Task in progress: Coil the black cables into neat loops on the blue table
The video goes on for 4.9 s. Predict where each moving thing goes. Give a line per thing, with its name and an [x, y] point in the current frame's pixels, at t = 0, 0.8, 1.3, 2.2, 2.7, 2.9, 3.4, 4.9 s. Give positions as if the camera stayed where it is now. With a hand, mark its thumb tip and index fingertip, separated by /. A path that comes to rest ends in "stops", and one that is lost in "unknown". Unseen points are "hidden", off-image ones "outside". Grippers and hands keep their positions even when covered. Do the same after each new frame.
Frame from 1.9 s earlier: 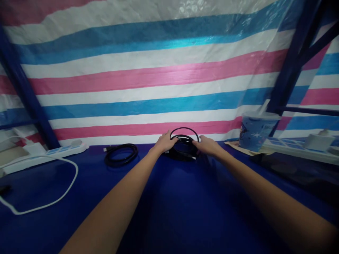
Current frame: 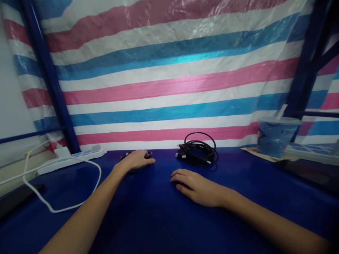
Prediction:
coiled black cable: [136, 156] [142, 145] [177, 167] [177, 192] [179, 191] [176, 188] [168, 191] [204, 203]
left hand: [154, 161]/[149, 160] [145, 132]/[140, 142] [169, 141]/[166, 148] [178, 235]/[176, 213] [199, 201]/[190, 200] [198, 199]/[188, 196] [178, 160]/[177, 167] [185, 179]/[192, 181]
right hand: [177, 186]/[169, 184] [178, 181]/[170, 174] [187, 156]/[184, 156] [190, 165]/[185, 166] [190, 160]/[187, 164] [190, 164]/[190, 169] [186, 201]/[188, 201] [192, 163]/[193, 160]

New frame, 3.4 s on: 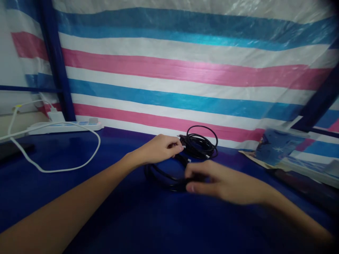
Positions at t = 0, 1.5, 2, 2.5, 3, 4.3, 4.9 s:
coiled black cable: [168, 174] [201, 191] [199, 191] [199, 167] [197, 169] [184, 159] [176, 162]
left hand: [183, 146]/[180, 153] [185, 166]/[191, 169] [188, 153]/[184, 148] [177, 137]/[164, 143] [177, 137]/[171, 140] [186, 162]/[189, 160] unknown
right hand: [187, 185]/[188, 186] [197, 152]/[199, 149] [192, 154]/[196, 151] [202, 135]/[199, 144] [199, 142]/[193, 153] [177, 186]/[185, 133] [183, 182]/[169, 162]

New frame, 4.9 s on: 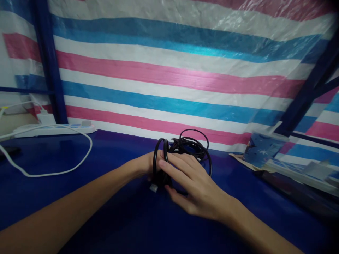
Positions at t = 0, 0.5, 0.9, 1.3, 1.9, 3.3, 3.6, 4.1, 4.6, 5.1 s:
coiled black cable: [164, 164] [169, 163] [179, 159] [179, 160] [175, 161] [166, 133] [181, 137] [186, 151] [197, 138] [189, 159]
right hand: [171, 184]/[157, 164] [173, 184]/[162, 165] [203, 139]/[210, 127] [202, 133]/[187, 140] [181, 167]/[167, 167] [168, 167]/[167, 144] [192, 136]/[191, 151] [201, 131]/[201, 152] [218, 124]/[212, 142] [189, 147]/[187, 143]

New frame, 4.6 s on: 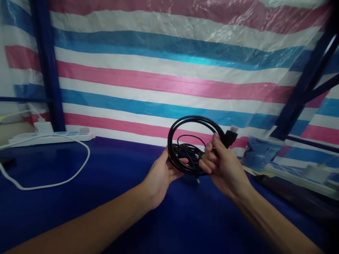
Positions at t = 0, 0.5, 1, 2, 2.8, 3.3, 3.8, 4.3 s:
coiled black cable: [195, 145] [187, 167] [182, 169] [179, 172] [180, 169] [184, 166] [189, 151] [190, 151]
left hand: [169, 144]/[183, 156] [195, 168]/[174, 175] [186, 164]/[164, 170] [180, 147]/[175, 158] [177, 155]/[165, 165] [178, 150]/[176, 148] [182, 145]/[181, 142] [188, 142]/[184, 135]
right hand: [215, 131]/[209, 149] [187, 154]/[185, 149] [184, 161]/[193, 174] [182, 160]/[183, 160] [179, 176]/[199, 188] [183, 153]/[197, 160] [197, 149]/[195, 146] [195, 141]/[197, 142]

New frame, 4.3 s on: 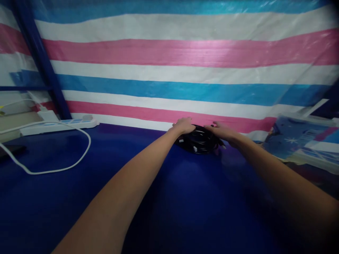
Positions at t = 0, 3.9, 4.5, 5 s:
right hand: [204, 125]/[207, 126] [155, 155]/[151, 153] [157, 157]/[152, 154] [152, 166]/[150, 159]

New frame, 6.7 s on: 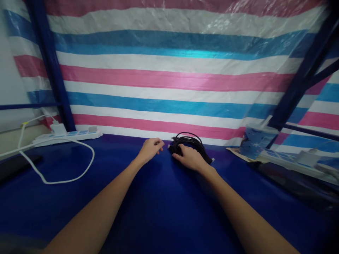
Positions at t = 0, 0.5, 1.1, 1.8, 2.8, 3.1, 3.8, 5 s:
coiled black cable: [190, 150] [186, 159] [177, 169] [159, 141] [148, 136] [154, 143] [164, 151] [170, 160]
left hand: [165, 144]/[165, 148] [171, 154]/[170, 151] [169, 155]/[172, 151] [150, 124]/[152, 125] [134, 121]/[136, 123] [142, 138]/[141, 139] [165, 138]/[171, 132] [174, 149]/[174, 144]
right hand: [174, 153]/[178, 150] [181, 143]/[179, 145] [180, 143]/[177, 144] [177, 137]/[172, 142] [167, 164]/[164, 162] [186, 129]/[187, 140] [178, 144]/[178, 146] [174, 153]/[168, 151]

